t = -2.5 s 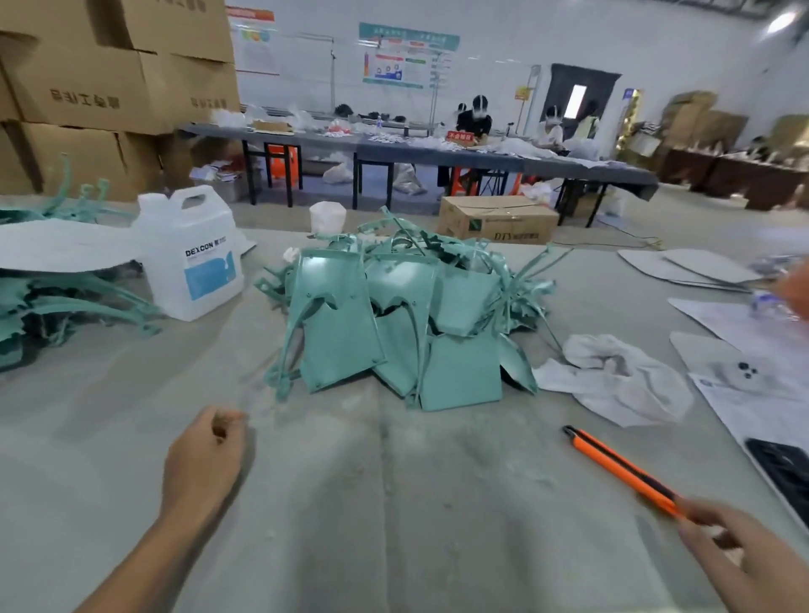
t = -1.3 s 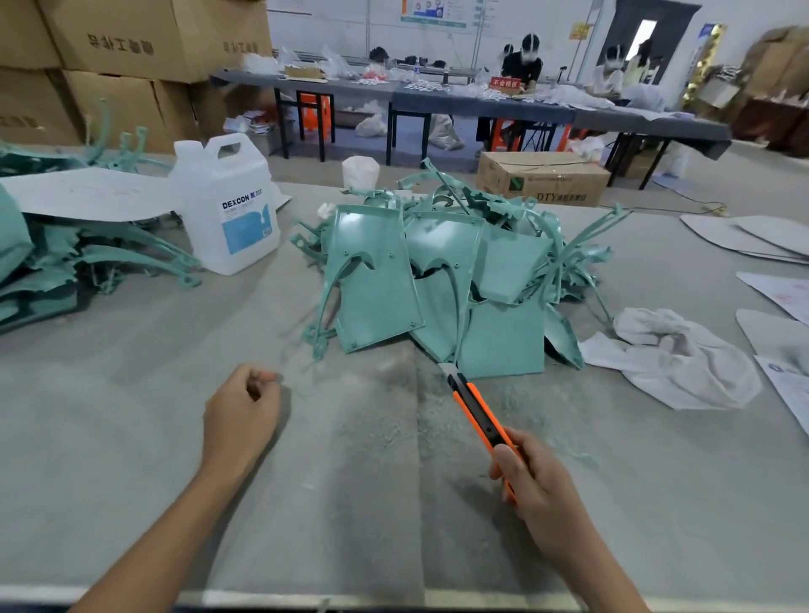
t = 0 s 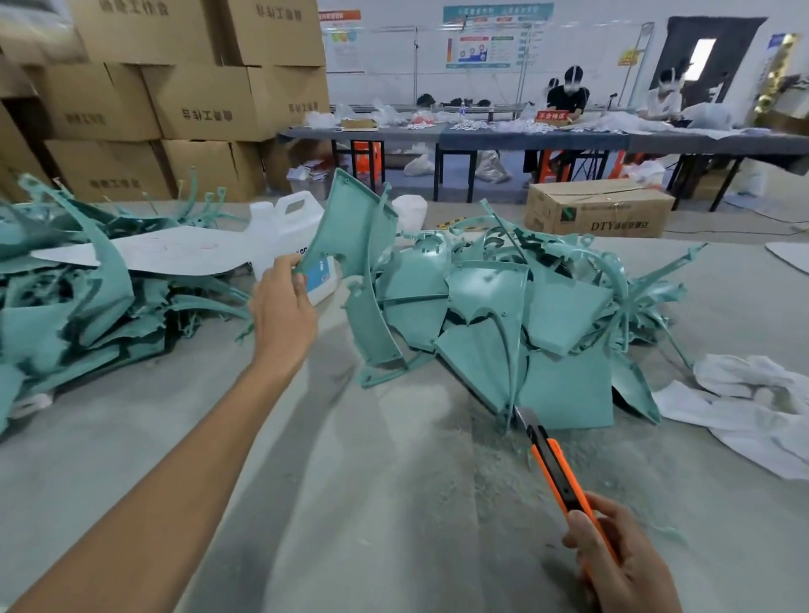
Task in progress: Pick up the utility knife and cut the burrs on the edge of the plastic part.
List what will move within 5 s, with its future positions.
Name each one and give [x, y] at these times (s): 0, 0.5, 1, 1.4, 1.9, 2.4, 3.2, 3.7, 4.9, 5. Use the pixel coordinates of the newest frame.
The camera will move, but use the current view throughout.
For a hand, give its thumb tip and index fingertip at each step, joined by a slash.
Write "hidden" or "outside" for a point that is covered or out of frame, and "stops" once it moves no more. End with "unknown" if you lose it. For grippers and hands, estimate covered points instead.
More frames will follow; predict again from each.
orange utility knife: [565, 480] [581, 475] [582, 479] [580, 485] [577, 483] [581, 478] [578, 480] [582, 482] [543, 506] [521, 514]
large green plastic part: [345, 225] [324, 141] [400, 443] [371, 462] [390, 405] [395, 586] [375, 480] [319, 474] [415, 514] [416, 520]
small green plastic part: [370, 319] [385, 394] [385, 394] [385, 394] [337, 364] [380, 373] [334, 329] stops
left hand: [290, 277]/[297, 261] [285, 233]/[280, 233] [302, 460]/[334, 412] [448, 500]/[404, 410] [317, 376]/[327, 332] [336, 528]/[361, 524] [335, 481]/[333, 455] [302, 498]/[334, 462] [446, 563]/[415, 469] [447, 569]/[417, 473]
right hand: [576, 524]/[571, 502] [580, 519]/[581, 507] [586, 521]/[593, 510] [582, 526]/[571, 520] [579, 523]/[568, 511] [585, 522]/[572, 522] [583, 522]/[572, 516] [579, 520]/[570, 511] [547, 544]/[537, 518] [526, 551]/[518, 514]

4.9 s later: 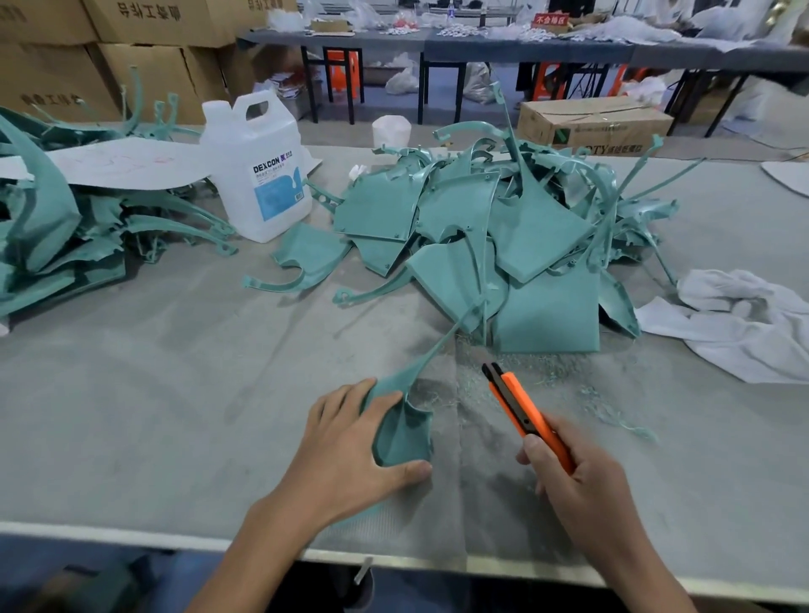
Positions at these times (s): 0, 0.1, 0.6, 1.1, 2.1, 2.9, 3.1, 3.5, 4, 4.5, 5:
orange utility knife: [525, 411] [503, 418] [463, 408] [509, 346] [528, 352] [515, 389] [509, 387] [489, 392] [517, 389] [522, 384] [524, 386]
large green plastic part: [399, 423] [400, 429] [401, 428] [401, 428] [403, 429] [260, 442] [280, 438] [261, 421] [253, 424] [292, 431] [343, 416]
left hand: [429, 464]/[399, 383] [430, 469]/[401, 387] [430, 472]/[398, 394] [432, 471]/[400, 391] [431, 470]/[399, 390] [392, 370]/[387, 336] [416, 341]/[412, 341] [420, 358]/[418, 360] [429, 356]/[420, 373] [437, 331]/[433, 355] [380, 422]/[349, 367]
right hand: [526, 444]/[518, 422] [506, 451]/[500, 419] [468, 429]/[465, 408] [514, 371]/[519, 337] [532, 376]/[534, 343] [507, 420]/[514, 390] [500, 415]/[507, 389] [493, 417]/[496, 387] [514, 407]/[518, 376] [525, 405]/[524, 376] [530, 418]/[533, 393]

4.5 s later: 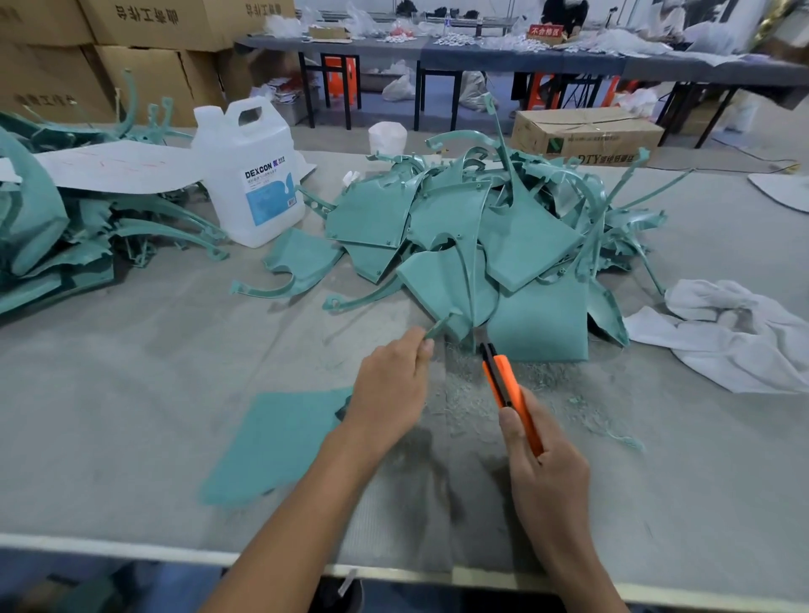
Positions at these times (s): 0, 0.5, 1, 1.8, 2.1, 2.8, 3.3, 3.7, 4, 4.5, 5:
orange utility knife: [509, 393] [511, 395] [446, 424] [448, 423] [461, 437] [444, 425] [459, 410] [471, 459] [470, 458] [485, 444] [482, 456]
large green plastic part: [278, 440] [331, 424] [366, 407] [365, 418] [362, 408] [359, 407] [362, 406] [373, 416] [372, 417] [373, 414] [376, 401]
left hand: [426, 339]/[421, 363] [366, 430]/[338, 374] [398, 436]/[348, 365] [402, 454]/[347, 383] [382, 447]/[354, 364] [381, 450]/[354, 369] [388, 446]/[353, 367] [393, 460]/[362, 380] [394, 459]/[361, 379] [396, 455]/[360, 377] [385, 454]/[354, 360]
right hand: [512, 415]/[512, 384] [516, 428]/[520, 403] [448, 446]/[442, 420] [452, 445]/[446, 418] [468, 459]/[458, 436] [450, 444]/[446, 404] [467, 432]/[459, 412] [482, 489]/[467, 463] [478, 478]/[470, 455] [495, 473]/[483, 447] [492, 479]/[485, 442]

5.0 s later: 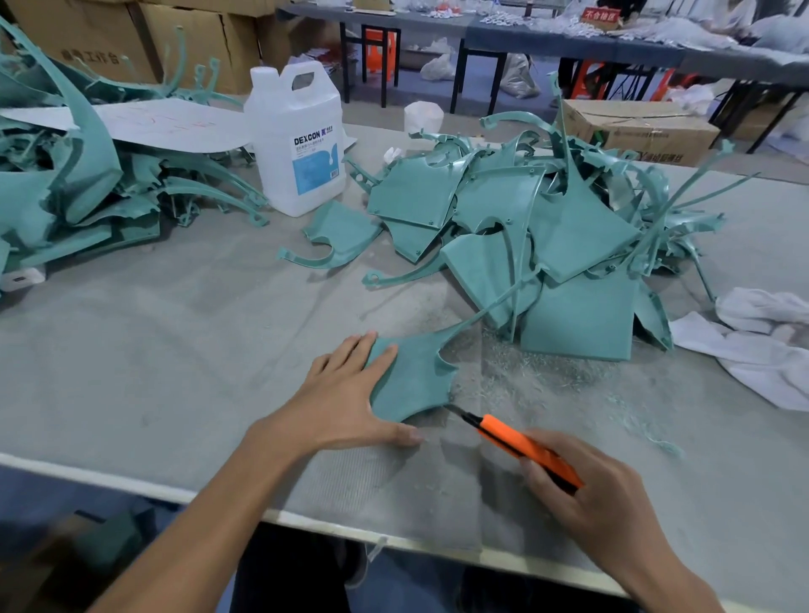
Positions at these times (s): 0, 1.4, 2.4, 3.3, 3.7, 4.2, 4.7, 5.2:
orange utility knife: [520, 444] [499, 394] [505, 353] [487, 367] [438, 410] [489, 374] [589, 350] [573, 364]
large green plastic part: [412, 379] [398, 373] [395, 364] [393, 363] [382, 360] [390, 357] [501, 393] [451, 359]
left hand: [420, 432]/[391, 337] [387, 397]/[395, 364] [384, 389]/[392, 356] [383, 383]/[391, 358] [382, 370]/[391, 393] [385, 375]/[390, 362] [528, 463]/[486, 353] [440, 352]/[429, 352]
right hand: [527, 468]/[524, 430] [501, 427]/[494, 393] [511, 371]/[501, 350] [489, 398]/[477, 381] [441, 441]/[439, 407] [489, 400]/[486, 381] [504, 403]/[549, 371] [562, 394]/[542, 385]

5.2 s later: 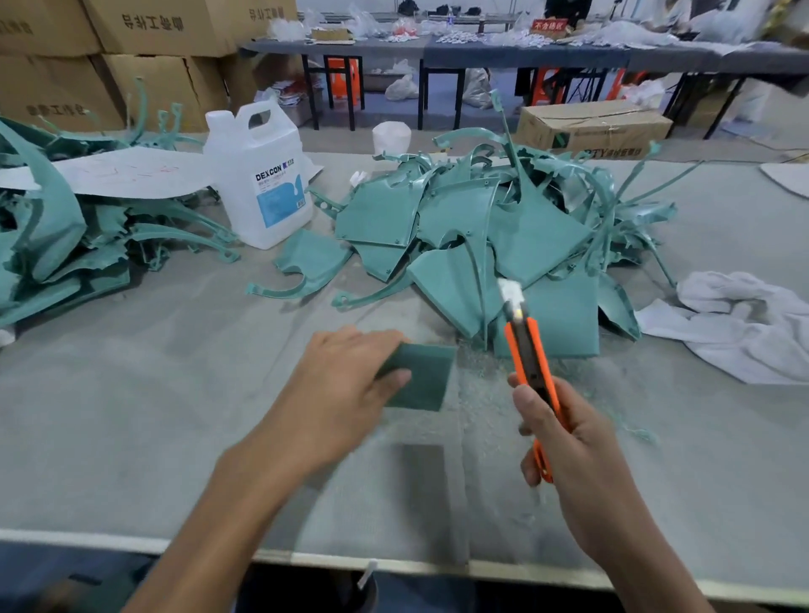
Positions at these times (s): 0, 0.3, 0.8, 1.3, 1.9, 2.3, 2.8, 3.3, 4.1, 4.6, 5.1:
orange utility knife: [531, 367] [496, 431] [470, 428] [493, 405] [474, 424] [500, 381] [539, 307] [484, 299] [528, 406] [498, 396] [499, 399]
large green plastic part: [417, 375] [402, 365] [402, 368] [406, 373] [404, 372] [404, 373] [404, 374] [406, 375] [401, 396] [392, 390] [352, 455]
left hand: [406, 370]/[395, 370] [395, 356]/[376, 357] [396, 367]/[361, 363] [396, 374]/[366, 368] [396, 372]/[366, 368] [396, 372]/[366, 369] [394, 370]/[365, 370] [391, 373]/[368, 369] [353, 438]/[338, 393] [306, 420]/[276, 429] [293, 308]/[313, 312]
right hand: [523, 398]/[506, 391] [498, 433]/[485, 426] [477, 431]/[464, 432] [507, 399]/[491, 381] [480, 425]/[463, 418] [511, 382]/[498, 369] [482, 343]/[513, 354] [436, 350]/[460, 335] [493, 433]/[510, 437] [465, 428]/[479, 427] [458, 433]/[460, 415]

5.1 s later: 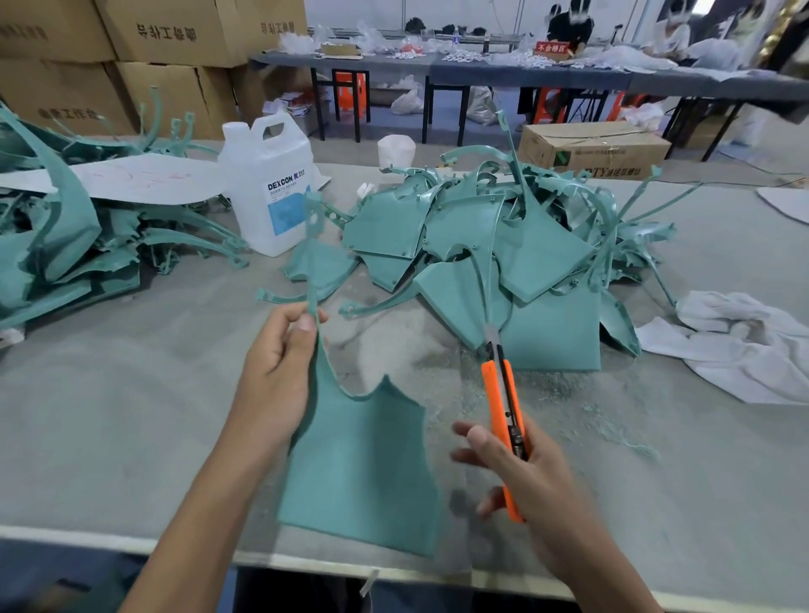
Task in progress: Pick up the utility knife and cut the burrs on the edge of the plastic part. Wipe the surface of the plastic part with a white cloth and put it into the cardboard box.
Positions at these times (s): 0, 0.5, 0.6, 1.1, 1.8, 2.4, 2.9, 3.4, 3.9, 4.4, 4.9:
orange utility knife: [504, 411] [523, 401] [503, 406] [433, 457] [522, 378] [507, 389] [629, 462] stops
large green plastic part: [360, 461] [425, 400] [399, 393] [335, 403] [311, 373] [299, 363] [316, 366] [331, 369] [346, 371] [358, 377] [355, 393]
white cloth: [736, 344] [736, 344] [736, 344] [736, 344] [736, 344] [736, 344] [723, 331] [738, 334] [653, 298] [410, 363] [394, 356]
left hand: [308, 316]/[326, 320] [440, 457]/[435, 413] [403, 429]/[403, 397] [297, 460]/[326, 389] [256, 440]/[296, 355] [291, 395]/[298, 349] unknown
right hand: [464, 443]/[466, 425] [455, 431]/[477, 415] [441, 438]/[457, 422] [451, 498]/[441, 477] [520, 382]/[530, 407] [503, 401]/[509, 413] [707, 369]/[789, 331] [744, 351]/[766, 364] [606, 321]/[595, 288] [375, 379]/[405, 356] [396, 370]/[394, 316]

